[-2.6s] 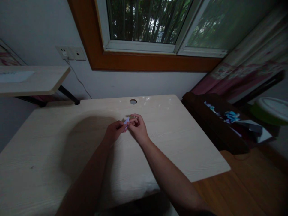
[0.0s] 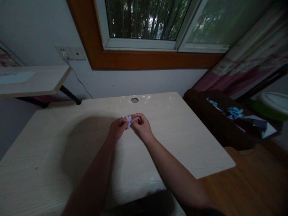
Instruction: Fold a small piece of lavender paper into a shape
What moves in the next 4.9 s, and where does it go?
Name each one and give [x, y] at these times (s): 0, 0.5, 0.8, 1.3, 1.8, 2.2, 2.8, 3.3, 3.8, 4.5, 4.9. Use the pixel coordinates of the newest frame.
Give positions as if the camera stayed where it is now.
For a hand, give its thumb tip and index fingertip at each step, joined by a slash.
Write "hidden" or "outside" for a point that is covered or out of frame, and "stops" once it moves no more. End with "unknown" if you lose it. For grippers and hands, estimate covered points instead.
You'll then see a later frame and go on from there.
left hand: [129, 122]/[128, 125] [129, 123]/[129, 125] [129, 122]/[128, 125] [128, 121]/[125, 117] [128, 122]/[128, 120] [128, 120]/[126, 120] [129, 121]/[127, 120] [130, 122]/[126, 116] stops

